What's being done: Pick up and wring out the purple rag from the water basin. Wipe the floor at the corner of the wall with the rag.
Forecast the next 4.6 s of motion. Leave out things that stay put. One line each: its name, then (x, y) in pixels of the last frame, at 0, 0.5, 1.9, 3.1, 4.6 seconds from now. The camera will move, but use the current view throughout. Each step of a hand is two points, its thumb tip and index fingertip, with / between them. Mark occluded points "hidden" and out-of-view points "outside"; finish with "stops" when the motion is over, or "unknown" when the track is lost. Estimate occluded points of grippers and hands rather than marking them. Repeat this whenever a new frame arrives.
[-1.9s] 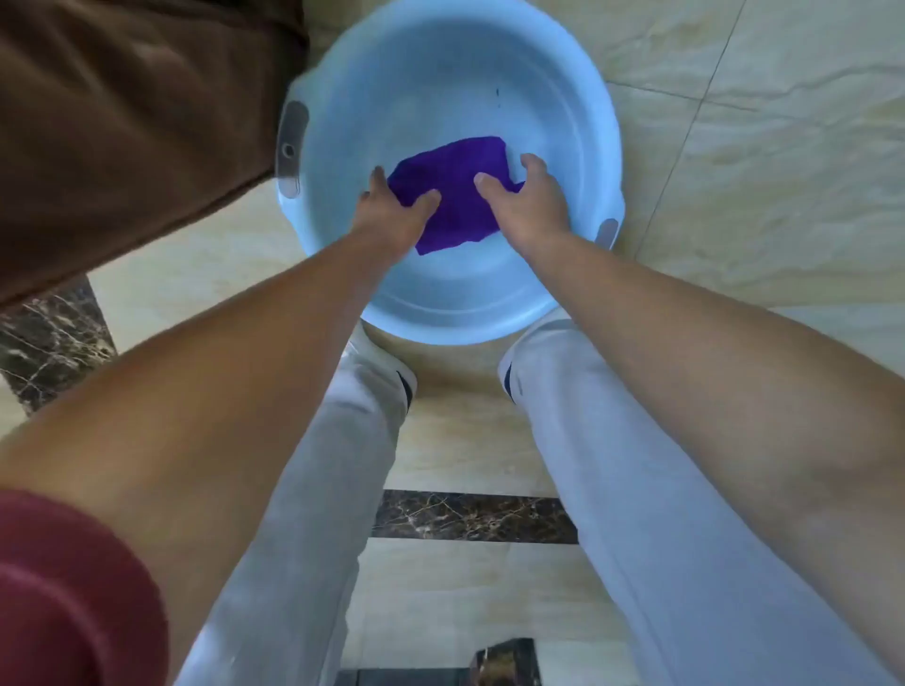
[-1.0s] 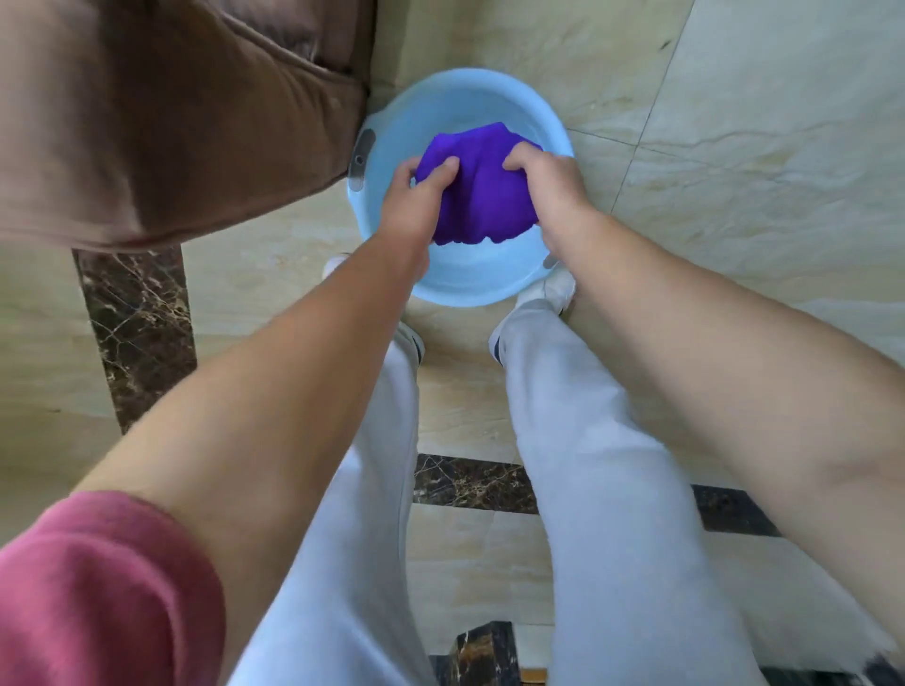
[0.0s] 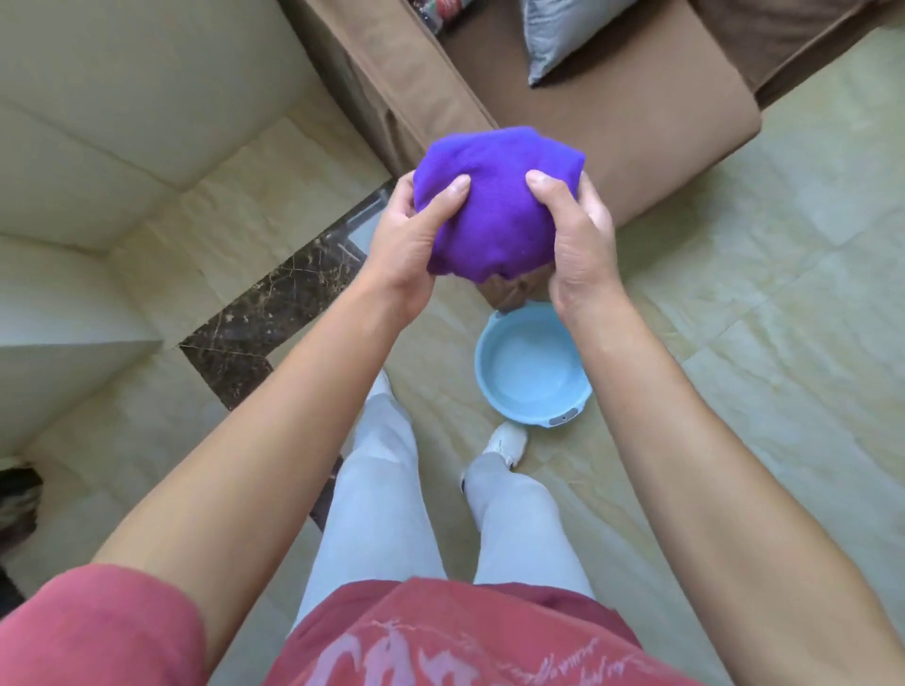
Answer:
purple rag: (498, 202) (209, 89) (293, 127) (284, 125) (210, 183)
left hand: (468, 190)/(453, 176) (162, 73)/(160, 68) (286, 137)/(281, 135) (264, 209)/(233, 193) (225, 256)/(185, 257)
right hand: (526, 185)/(527, 170) (220, 56)/(244, 50) (302, 115)/(300, 103) (283, 142)/(276, 130) (205, 203)/(198, 195)

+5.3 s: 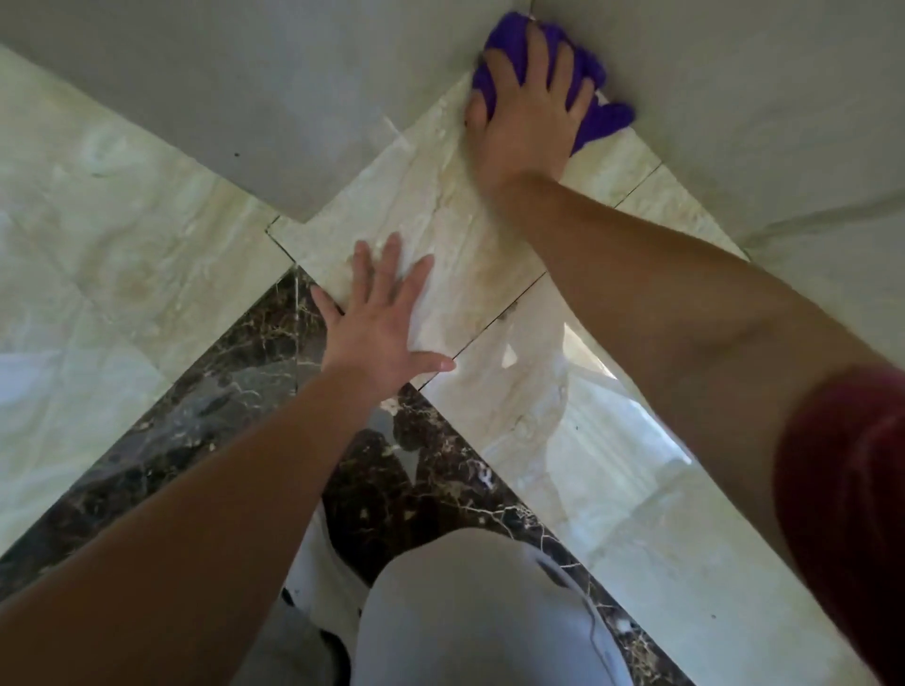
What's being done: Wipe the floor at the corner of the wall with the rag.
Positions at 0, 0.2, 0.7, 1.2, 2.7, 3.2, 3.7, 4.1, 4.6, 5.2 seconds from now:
purple rag: (544, 78) (545, 85) (653, 209) (499, 100) (306, 304) (255, 254) (118, 115) (112, 103) (54, 36) outside
left hand: (454, 359)/(421, 251) (447, 362)/(424, 250) (342, 386)/(283, 297) (337, 387)/(257, 287) (244, 435)/(188, 327) (226, 439)/(178, 340) (108, 335)/(51, 272) (58, 266)/(14, 213) outside outside
right hand: (489, 101)/(500, 67) (495, 113)/(501, 83) (599, 215)/(635, 165) (463, 113)/(498, 66) (338, 340)/(290, 308) (236, 296)/(224, 249) (98, 154)/(89, 99) (99, 144)/(90, 89) (45, 83)/(28, 31) outside

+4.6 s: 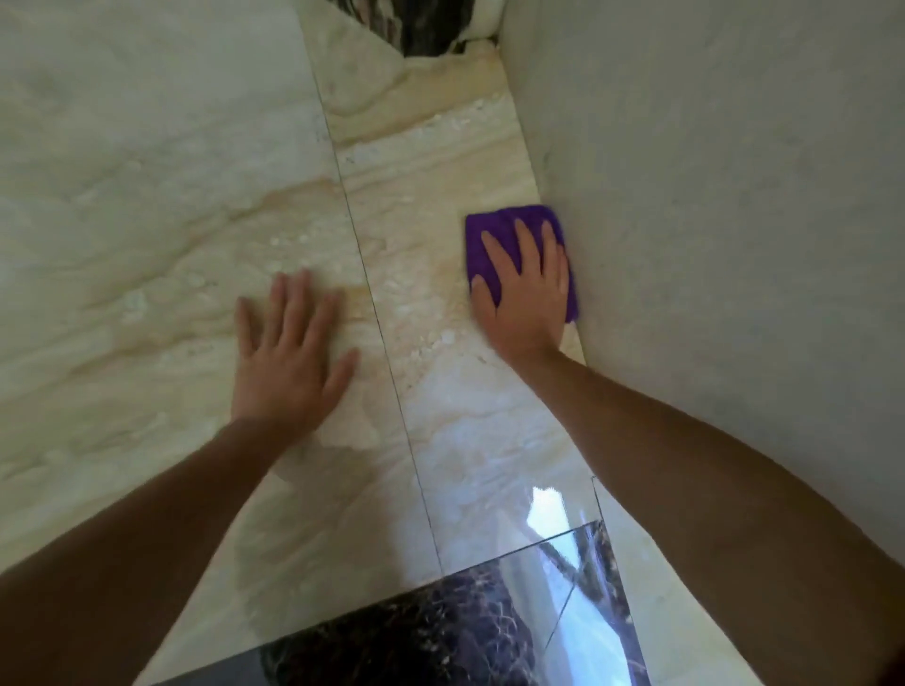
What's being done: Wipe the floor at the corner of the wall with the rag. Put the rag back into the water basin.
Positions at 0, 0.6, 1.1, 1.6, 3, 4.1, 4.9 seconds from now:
purple rag: (519, 259) (476, 162) (468, 96) (429, 104) (450, 63) (489, 278) hidden
left hand: (356, 355)/(335, 294) (295, 242)/(260, 189) (297, 243)/(261, 186) (299, 246)/(262, 189) (297, 248)/(260, 191) (374, 169)/(346, 210) unknown
right hand: (484, 279)/(495, 237) (457, 189)/(462, 129) (415, 112)/(447, 87) (399, 130)/(400, 83) (438, 90)/(443, 56) (486, 295)/(475, 236) unknown

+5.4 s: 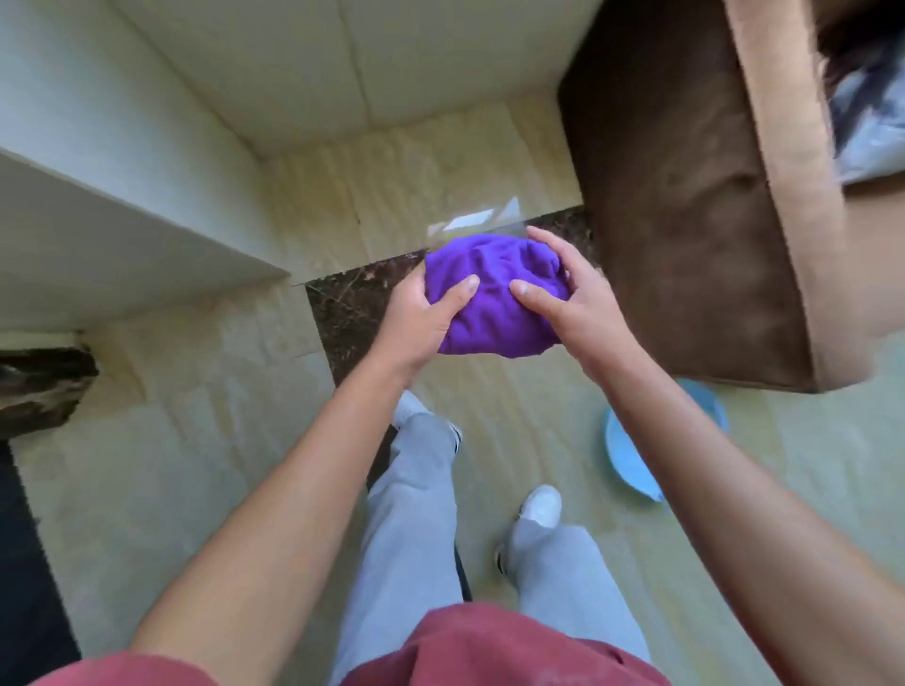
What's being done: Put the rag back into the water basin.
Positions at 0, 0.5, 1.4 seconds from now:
purple rag: (495, 294) (813, 502) (655, 442)
left hand: (476, 282)/(468, 262) (826, 479)/(820, 469) (655, 428)/(654, 425)
right hand: (512, 290)/(526, 237) (855, 518)/(859, 498) (670, 457)/(673, 455)

